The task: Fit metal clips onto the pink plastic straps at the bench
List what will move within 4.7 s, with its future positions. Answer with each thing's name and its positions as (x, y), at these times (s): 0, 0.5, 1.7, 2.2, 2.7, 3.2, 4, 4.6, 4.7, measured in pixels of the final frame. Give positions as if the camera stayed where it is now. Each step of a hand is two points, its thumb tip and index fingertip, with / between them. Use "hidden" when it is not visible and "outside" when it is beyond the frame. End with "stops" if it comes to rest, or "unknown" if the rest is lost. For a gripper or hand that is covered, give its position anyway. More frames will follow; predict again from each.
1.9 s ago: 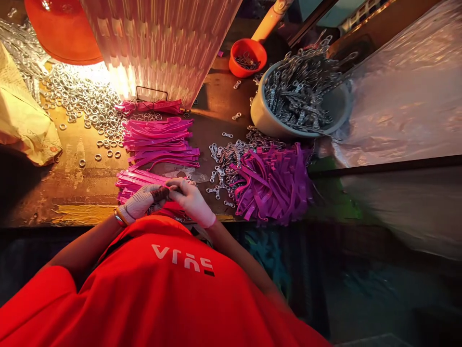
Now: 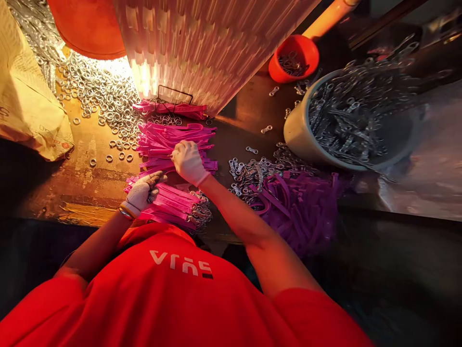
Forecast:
silver metal clip: (172, 156) hidden (186, 208) (184, 207) (192, 211) (182, 214) (181, 213) (192, 210) (194, 210)
pink plastic strap: (160, 156) (162, 197) (170, 195) (171, 195) (175, 197) (173, 203) (179, 206) (177, 202) (172, 207)
handful of metal rings: (151, 194) (145, 204) (170, 218) (169, 220) (169, 222) (168, 224) hidden hidden hidden
left hand: (162, 176)/(162, 173) (160, 185)/(166, 178) (188, 211)/(177, 218) (187, 211)/(176, 217) (184, 214)/(177, 219) (184, 218)/(175, 222) (185, 224)/(179, 225) (176, 225)/(177, 227) unknown
right hand: (171, 159)/(171, 160) (165, 209)/(163, 216) (188, 212)/(183, 202) (186, 214)/(184, 208) (193, 211)/(188, 205) (183, 218)/(180, 214) (183, 223)/(182, 205) (177, 223)/(185, 217) (182, 220)/(190, 214)

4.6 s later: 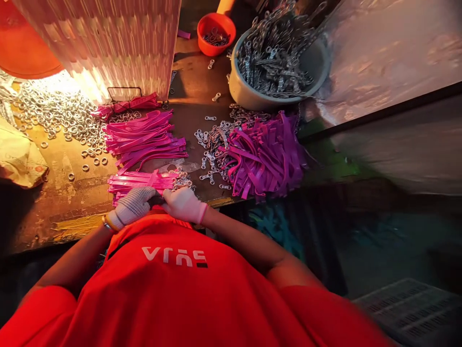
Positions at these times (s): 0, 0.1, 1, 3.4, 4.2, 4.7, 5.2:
silver metal clip: hidden hidden (177, 172) (165, 186) (161, 179) (159, 188) hidden
pink plastic strap: hidden hidden hidden (160, 147) (142, 171) (140, 173) (154, 187)
right hand: (160, 202)/(168, 196) (165, 198)/(172, 192) (183, 172)/(176, 169) (165, 188)/(160, 185) (164, 181)/(161, 175) (160, 197)/(165, 191) (199, 164)/(201, 164)

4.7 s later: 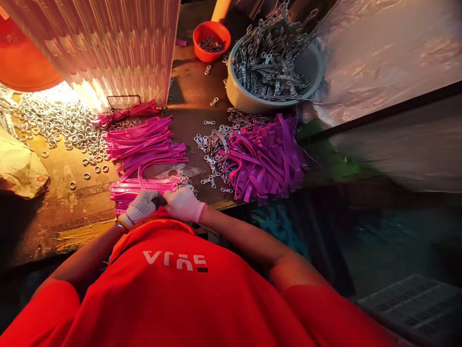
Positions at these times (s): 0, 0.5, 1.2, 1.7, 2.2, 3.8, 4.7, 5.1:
pink plastic strap: (142, 180) (156, 193) hidden hidden hidden hidden hidden hidden
silver metal clip: hidden (202, 168) (178, 182) (159, 196) (170, 183) (172, 175) (168, 187) (167, 190)
pink plastic strap: hidden hidden hidden hidden hidden (151, 145) (151, 169) (144, 183)
right hand: (162, 205)/(168, 198) (200, 169)/(202, 169) (181, 179)/(175, 177) (163, 200)/(156, 191) (164, 189)/(164, 185) (173, 175)/(171, 180) (169, 190)/(167, 187) (169, 195)/(169, 194)

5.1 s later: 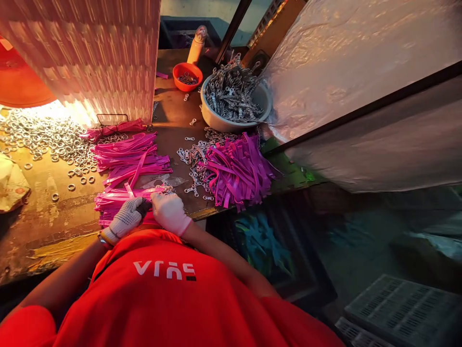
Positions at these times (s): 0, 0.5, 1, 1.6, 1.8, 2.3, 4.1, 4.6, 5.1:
silver metal clip: (152, 198) (153, 204) (164, 200) hidden hidden hidden hidden hidden hidden
pink plastic strap: (131, 191) (132, 194) (144, 204) hidden hidden hidden hidden hidden hidden
silver metal clip: hidden hidden hidden (181, 162) (180, 167) (141, 201) hidden hidden (149, 191)
left hand: (149, 206)/(147, 213) (148, 209)/(147, 215) (133, 204)/(134, 203) (139, 198)/(143, 195) (140, 198)/(142, 198) (143, 210)/(143, 199) unknown
right hand: (154, 202)/(154, 202) (146, 212)/(150, 203) (156, 212)/(164, 210) (182, 165)/(182, 162) (182, 167)/(182, 166) (142, 205)/(139, 199) unknown

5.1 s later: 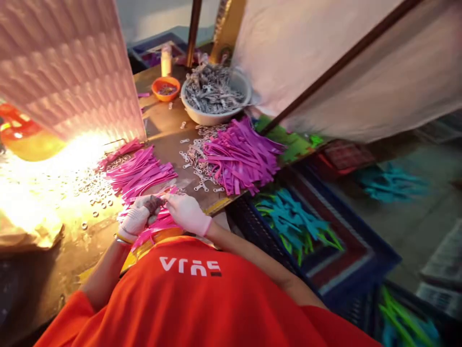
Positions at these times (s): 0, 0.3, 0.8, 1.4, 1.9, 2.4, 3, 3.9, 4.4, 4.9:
silver metal clip: (162, 200) (154, 205) (165, 206) (179, 206) hidden hidden hidden hidden hidden hidden
pink plastic strap: (155, 196) (143, 201) (152, 204) (159, 216) hidden hidden hidden hidden hidden hidden
silver metal clip: hidden hidden hidden hidden (201, 190) (158, 213) (164, 216) (165, 208) (165, 205) (171, 216)
pink plastic strap: hidden hidden hidden hidden hidden hidden hidden hidden (150, 202) (147, 215)
handful of metal rings: hidden hidden hidden hidden (155, 217) (156, 223) (158, 229) hidden hidden hidden
left hand: (160, 198)/(159, 208) (155, 208)/(150, 219) (164, 213)/(166, 219) (148, 221)/(151, 221) (155, 205)/(164, 205) (162, 221)/(163, 216) (163, 224)/(163, 227) unknown
right hand: (169, 202)/(164, 198) (162, 210)/(160, 208) (168, 215)/(164, 203) (178, 219)/(183, 213) (202, 193)/(199, 191) (162, 217)/(154, 210) (164, 219)/(161, 212) unknown

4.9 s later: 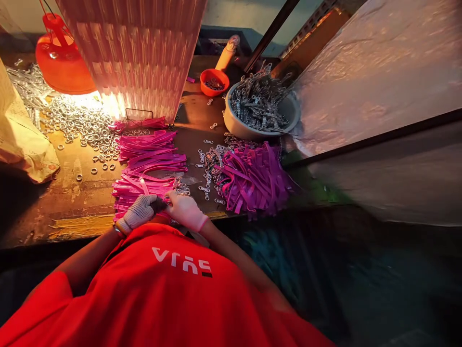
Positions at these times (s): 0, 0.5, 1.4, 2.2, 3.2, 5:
silver metal clip: (167, 200) (176, 201) hidden hidden hidden hidden
pink plastic strap: (145, 188) (154, 201) hidden hidden hidden hidden
silver metal clip: hidden hidden (170, 186) (178, 182) (158, 192) (170, 207)
pink plastic strap: hidden hidden hidden (169, 159) (150, 184) (156, 203)
left hand: (164, 204)/(160, 210) (148, 200)/(148, 197) (158, 195)/(153, 195) (177, 159)/(176, 161) (155, 178)/(158, 182) (155, 202)/(149, 204)
right hand: (163, 206)/(166, 198) (166, 212)/(174, 211) (171, 189)/(166, 183) (175, 184)/(175, 193) (159, 193)/(159, 201) (166, 210)/(173, 207)

